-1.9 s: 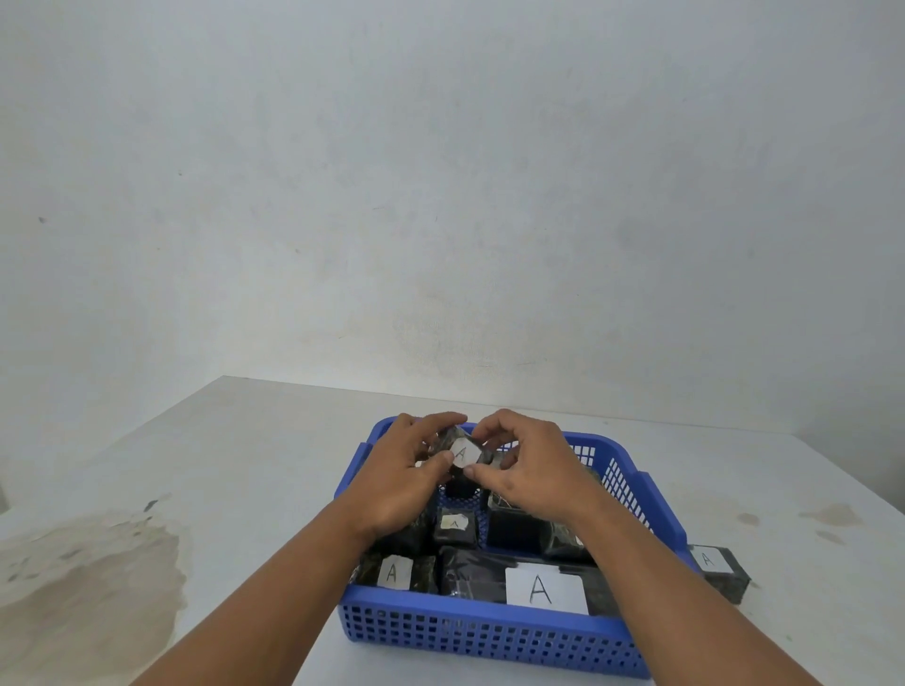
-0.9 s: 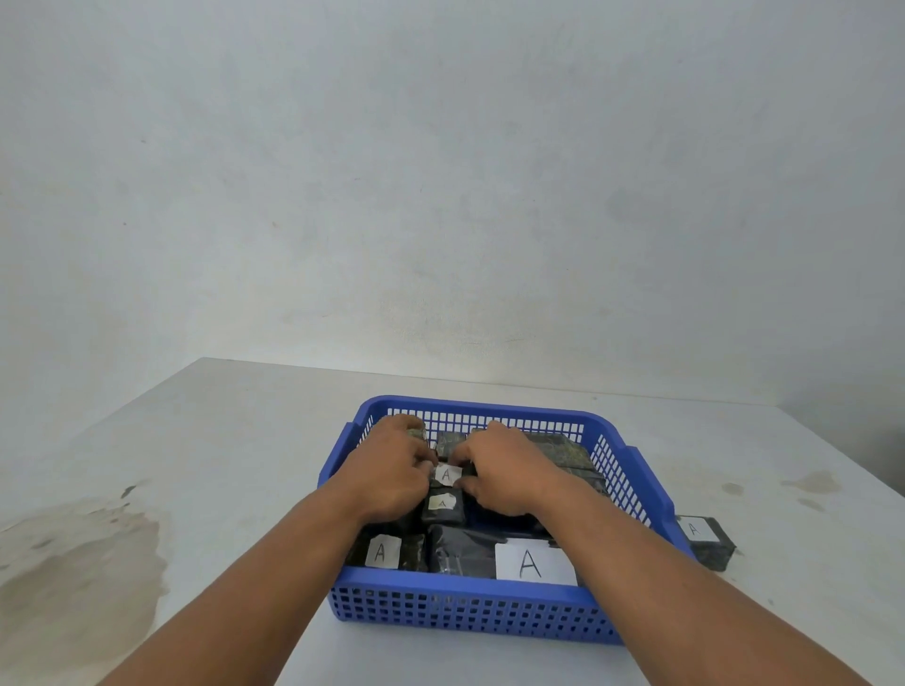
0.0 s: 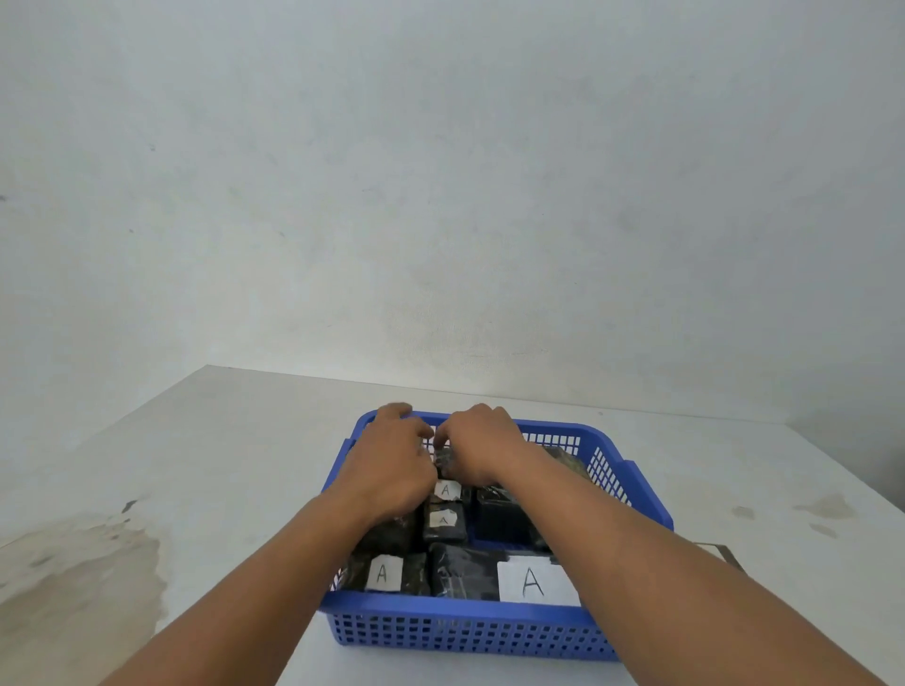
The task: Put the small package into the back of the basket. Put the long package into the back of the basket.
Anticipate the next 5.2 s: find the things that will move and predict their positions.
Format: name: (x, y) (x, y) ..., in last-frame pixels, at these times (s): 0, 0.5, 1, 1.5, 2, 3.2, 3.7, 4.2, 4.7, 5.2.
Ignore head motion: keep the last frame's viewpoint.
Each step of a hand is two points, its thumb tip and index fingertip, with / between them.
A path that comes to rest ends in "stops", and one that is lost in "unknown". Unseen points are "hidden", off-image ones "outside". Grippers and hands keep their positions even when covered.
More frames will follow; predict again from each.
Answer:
small black cube package labeled A: (444, 461) (440, 458) (469, 393) (475, 397) (489, 391) (460, 430) (446, 459) (440, 463) (455, 463) (455, 463)
left hand: (421, 442)/(431, 421) (414, 399)/(429, 378) (461, 392)/(467, 368) (455, 397)/(459, 368) (446, 389)/(441, 361) (415, 416)/(422, 399) (418, 417)/(423, 397) (417, 419)/(424, 401) (428, 427)/(437, 408) (461, 444)/(449, 411)
right hand: (447, 458)/(440, 444) (462, 444)/(434, 434) (474, 395)/(467, 368) (485, 413)/(491, 387) (475, 406)/(502, 366) (460, 441)/(458, 418) (452, 463)/(445, 448) (445, 464)/(445, 459) (540, 413)/(529, 411) (588, 472)/(546, 437)

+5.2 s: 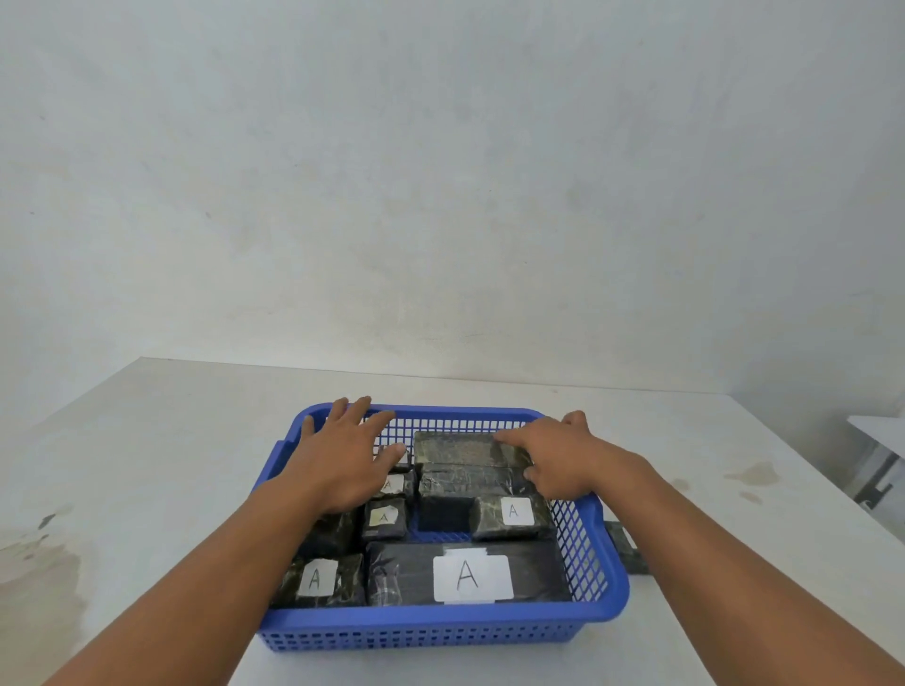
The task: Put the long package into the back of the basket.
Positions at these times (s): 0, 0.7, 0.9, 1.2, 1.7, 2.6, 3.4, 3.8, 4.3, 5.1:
long olive-black wrapped package labeled A: (470, 451) (462, 438) (460, 434) (461, 430) (465, 437) (466, 445) (472, 456) stops
long black wrapped package labeled A: (477, 485) (477, 485) (477, 485) (477, 485) (477, 485) (477, 485) (477, 485) (472, 485) (482, 475) (492, 401)
left hand: (400, 440)/(391, 404) (392, 436)/(379, 402) (390, 435)/(376, 399) (389, 435)/(378, 399) (391, 438)/(384, 411) (390, 444)/(390, 411) (400, 445)/(403, 418) (410, 457)/(432, 445) (400, 455)/(428, 443) (396, 441)/(412, 411)
right hand: (529, 460)/(491, 425) (508, 448)/(508, 430) (506, 447)/(501, 411) (511, 437)/(509, 425) (502, 449)/(504, 437) (514, 448)/(502, 445) (522, 489)/(524, 486) (526, 481)/(527, 491) (529, 486)/(507, 441) (543, 386)/(526, 383)

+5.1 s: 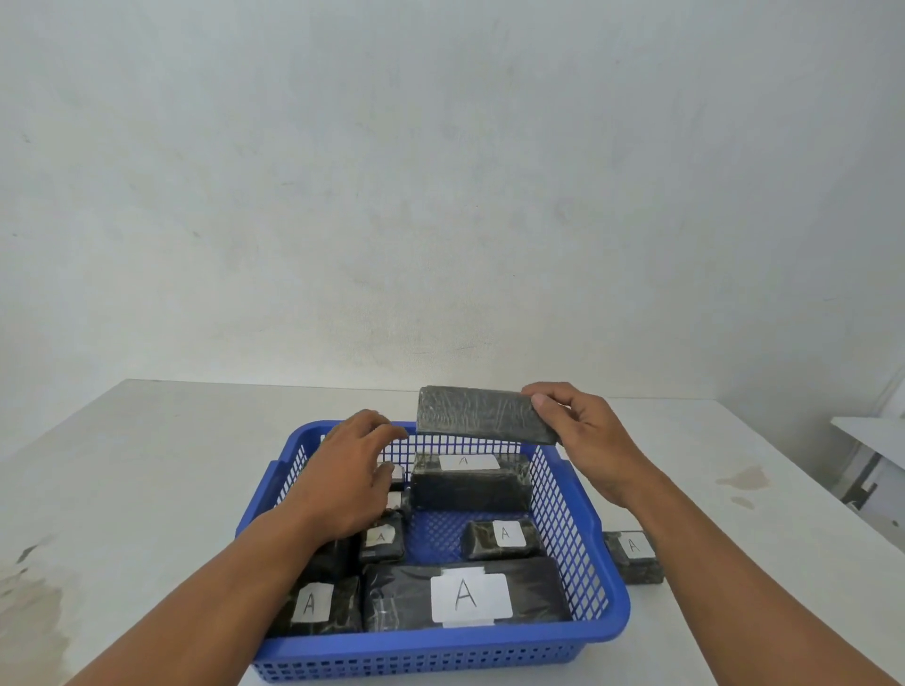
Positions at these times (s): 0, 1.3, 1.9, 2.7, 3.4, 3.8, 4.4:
long black wrapped package labeled A: (485, 414) (443, 403) (439, 413) (474, 488) (475, 490) (482, 494) (482, 493)
left hand: (390, 458)/(405, 427) (390, 423)/(380, 365) (378, 415)/(385, 380) (428, 461)/(430, 451) (433, 511)/(433, 462) (441, 517)/(442, 461) (440, 504)/(468, 468)
right hand: (535, 398)/(518, 395) (496, 393)/(492, 387) (485, 418)/(486, 376) (520, 497)/(509, 447) (534, 523)/(525, 525) (553, 540)/(525, 532) (550, 550)/(518, 542)

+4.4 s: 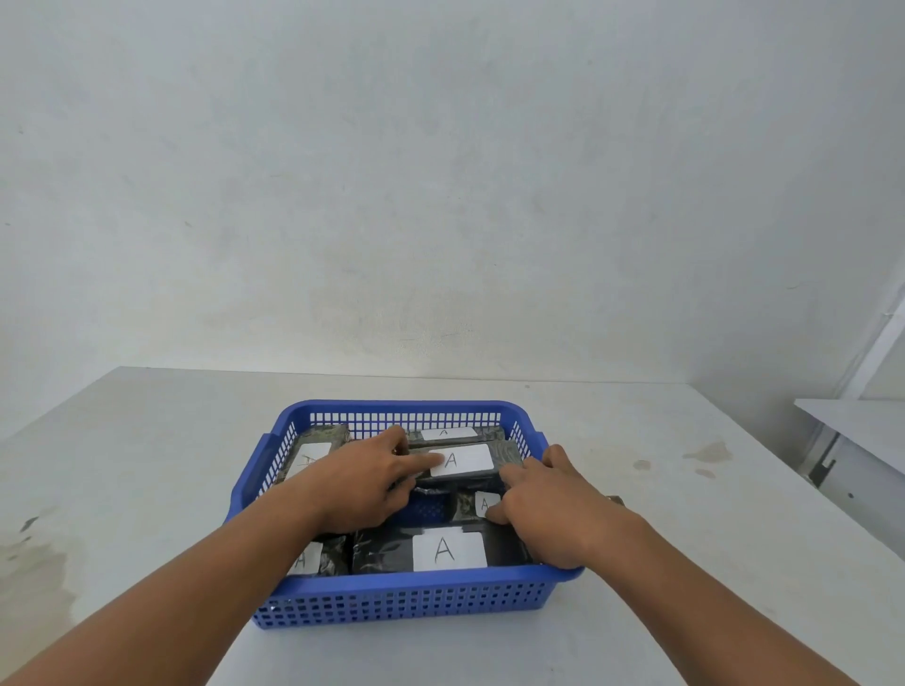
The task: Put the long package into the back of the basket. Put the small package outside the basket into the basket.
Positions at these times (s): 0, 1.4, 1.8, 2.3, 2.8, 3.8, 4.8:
long black wrapped package labeled A: (461, 461) (457, 474) (455, 472) (455, 474) (445, 483) stops
small black rectangular package labeled A: (617, 501) (617, 501) (617, 501) (617, 501) (617, 501) (443, 476) (423, 500)
left hand: (420, 469)/(447, 438) (422, 483)/(446, 455) (420, 470)/(436, 449) (416, 467)/(414, 453) (382, 431)/(369, 398) (421, 464)/(431, 407) (400, 508)/(412, 481)
right hand: (522, 508)/(493, 504) (487, 495)/(480, 503) (510, 458)/(493, 454) (512, 478)/(497, 481) (604, 503)/(571, 471) (455, 467)/(450, 438) (446, 515)/(426, 484)

